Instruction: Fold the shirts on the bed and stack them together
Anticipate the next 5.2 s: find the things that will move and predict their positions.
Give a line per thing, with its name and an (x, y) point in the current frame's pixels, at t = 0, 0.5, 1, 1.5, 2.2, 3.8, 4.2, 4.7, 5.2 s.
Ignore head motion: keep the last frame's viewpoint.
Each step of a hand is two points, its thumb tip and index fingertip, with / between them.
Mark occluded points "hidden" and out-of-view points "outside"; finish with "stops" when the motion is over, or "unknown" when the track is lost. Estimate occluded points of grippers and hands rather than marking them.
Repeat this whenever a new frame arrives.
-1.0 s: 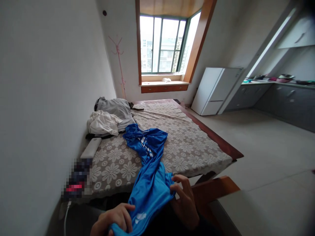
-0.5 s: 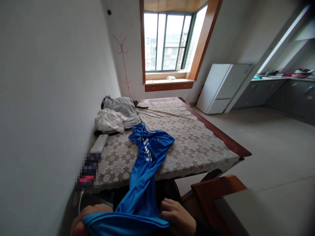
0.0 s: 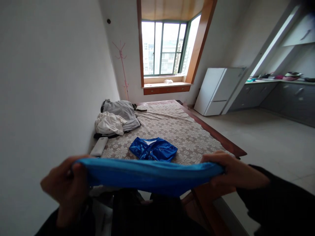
blue marathon T-shirt: (152, 167) (161, 107) (153, 115) (153, 113) (153, 131) (158, 164) (157, 154) (164, 164) (164, 161)
left hand: (83, 155)/(93, 154) (103, 64)/(97, 54) (101, 78)/(99, 75) unknown
right hand: (206, 182)/(208, 172) (234, 41)/(230, 45) (208, 73)/(207, 83) (182, 77)/(181, 77) (195, 149)/(192, 150) (230, 178)/(226, 185) (168, 205)/(162, 175) outside (144, 183)/(142, 178)

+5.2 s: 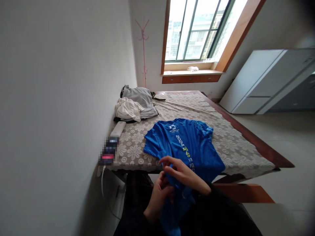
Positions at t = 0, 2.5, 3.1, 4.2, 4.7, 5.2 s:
blue marathon T-shirt: (185, 154) (176, 143) (176, 143) (178, 145) (173, 150) (171, 143)
left hand: (175, 187)/(171, 172) (152, 97)/(148, 88) (123, 153)/(112, 145) (129, 151)/(125, 146) (153, 178)/(152, 176) (143, 156)/(142, 160)
right hand: (163, 172)/(159, 166) (211, 103)/(212, 104) (220, 172)/(228, 171) (216, 184)/(215, 188) (223, 199)/(216, 197) (222, 154)/(223, 161)

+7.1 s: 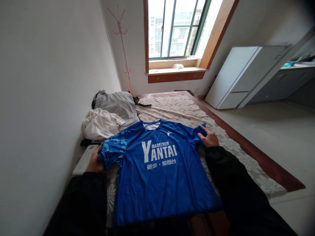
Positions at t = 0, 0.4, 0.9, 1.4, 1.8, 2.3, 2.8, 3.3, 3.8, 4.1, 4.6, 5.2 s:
pile of white, grey and black clothes: (109, 116) (109, 116) (109, 116) (109, 116) (109, 116) (109, 116) (109, 116) (109, 116) (109, 116) (109, 116) (109, 116) (110, 104)
right hand: (198, 133)/(198, 128) (201, 135)/(201, 125) (190, 136)/(186, 130) (183, 146)/(183, 148) (183, 144)/(182, 145) (132, 156)/(129, 149) (129, 156)/(124, 144) (172, 141)/(170, 135) (177, 140)/(176, 134) (183, 138)/(183, 128) (190, 142)/(183, 138) (190, 140)/(183, 136)

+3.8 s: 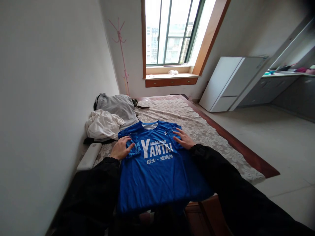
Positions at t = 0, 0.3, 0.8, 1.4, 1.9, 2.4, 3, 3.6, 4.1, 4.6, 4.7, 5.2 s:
pile of white, grey and black clothes: (110, 117) (110, 117) (111, 116) (112, 105) (111, 107) (109, 109) stops
left hand: (134, 144)/(131, 140) (117, 141)/(119, 137) (119, 127)/(121, 120) (105, 91)/(99, 85) (123, 113)/(119, 104) (123, 131)/(120, 132) (122, 134)/(120, 132) (127, 130)/(123, 130) (129, 127)/(127, 128) (134, 124)/(132, 126) (133, 124)/(132, 125) (139, 122)/(136, 123)
right hand: (174, 138)/(173, 132) (179, 135)/(179, 127) (185, 139)/(179, 136) (185, 137)/(179, 133) (185, 137)/(179, 134) (181, 131)/(183, 125) (180, 127)/(182, 126) (172, 125)/(174, 125) (173, 123)/(175, 124) (170, 121)/(174, 124) (171, 121)/(174, 123) (168, 121)/(169, 121)

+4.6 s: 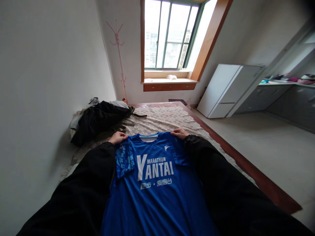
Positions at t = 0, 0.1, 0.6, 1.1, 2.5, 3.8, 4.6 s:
blue marathon T-shirt: (156, 186) (155, 185) (156, 185) (156, 187) (156, 187) (156, 190) (150, 202)
left hand: (127, 138)/(125, 139) (126, 137)/(125, 138) (133, 135)/(131, 135) (143, 146)/(140, 136) (132, 163)/(130, 152) (125, 167)/(133, 160) (111, 178)/(124, 161)
right hand: (169, 134)/(173, 137) (170, 133)/(173, 135) (166, 133)/(168, 133) (156, 145)/(157, 136) (169, 155)/(169, 146) (175, 159)/(169, 156) (134, 190)/(128, 175)

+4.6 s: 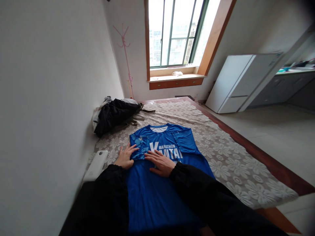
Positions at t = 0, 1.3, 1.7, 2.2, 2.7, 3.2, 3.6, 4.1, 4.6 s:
left hand: (129, 162)/(139, 149) (136, 158)/(142, 146) (131, 155)/(131, 145) (122, 143)/(128, 142) unknown
right hand: (150, 171)/(144, 159) (150, 171)/(145, 160) (150, 171)/(145, 161) (150, 171)/(144, 160) (150, 171)/(144, 160) (150, 172)/(144, 161) (150, 171)/(144, 161) (150, 172)/(144, 161) (152, 164)/(150, 161)

